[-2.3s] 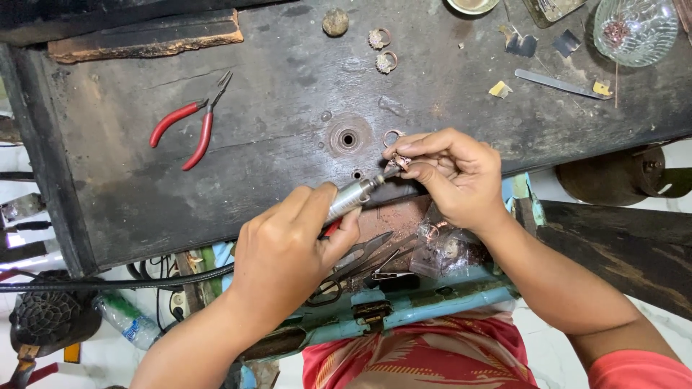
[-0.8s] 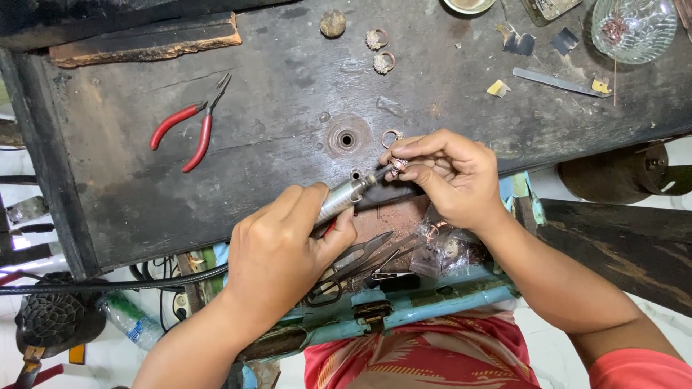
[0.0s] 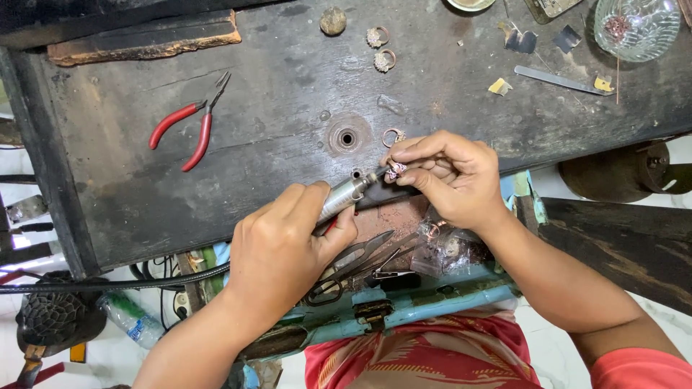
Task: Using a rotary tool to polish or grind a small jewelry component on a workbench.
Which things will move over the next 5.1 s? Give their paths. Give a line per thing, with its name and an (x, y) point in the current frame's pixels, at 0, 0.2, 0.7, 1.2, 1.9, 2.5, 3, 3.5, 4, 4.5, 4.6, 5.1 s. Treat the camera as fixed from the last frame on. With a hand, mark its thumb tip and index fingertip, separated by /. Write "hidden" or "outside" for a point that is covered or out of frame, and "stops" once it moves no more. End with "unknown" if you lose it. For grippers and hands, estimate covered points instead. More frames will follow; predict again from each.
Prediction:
silver rotary tool handpiece: (339, 199) (335, 199) (332, 198) (344, 197) (345, 199) (342, 197) (338, 196) (333, 201) (350, 196) (344, 194) (343, 193) (315, 179)
copper ring with ornate setting: (395, 170) (396, 167) (398, 165) (395, 167) (392, 169) (390, 170) (398, 166) (404, 154) (398, 160) (394, 164) (393, 165) (425, 113)
left hand: (341, 206)/(322, 208) (337, 206)/(319, 205) (334, 206)/(316, 203) (345, 207)/(325, 204) (347, 210)/(328, 206) (345, 208)/(327, 204) (341, 207)/(323, 203) (335, 210)/(318, 208) (351, 207)/(331, 204) (348, 203)/(329, 202) (348, 203)/(327, 201) (323, 190)/(303, 189)
right hand: (401, 172)/(402, 159) (399, 173)/(403, 157) (399, 173)/(406, 156) (399, 178)/(410, 153) (400, 175)/(404, 159) (398, 178)/(403, 160) (398, 177)/(416, 162) (422, 153)/(415, 148) (408, 168)/(423, 152) (402, 174)/(416, 163) (400, 174)/(414, 166) (423, 117)/(433, 108)

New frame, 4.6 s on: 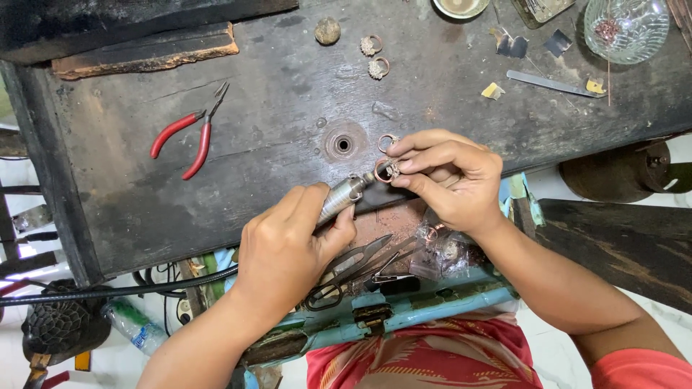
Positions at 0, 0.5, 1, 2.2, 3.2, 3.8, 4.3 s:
silver rotary tool handpiece: (338, 199) (311, 185) (314, 182) (349, 192) stops
copper ring with ornate setting: (387, 170) (417, 119) (412, 123) stops
copper ring with ornate setting: (388, 143) (388, 143) (414, 150) (402, 155) (400, 158) stops
left hand: (344, 208)/(322, 207) (319, 196)/(299, 195) (323, 195)/(300, 195) (360, 204)/(340, 196) stops
right hand: (394, 179)/(407, 171) (415, 122)/(424, 114) (395, 161)/(417, 159) (398, 166)/(410, 140) (397, 170)/(409, 148) stops

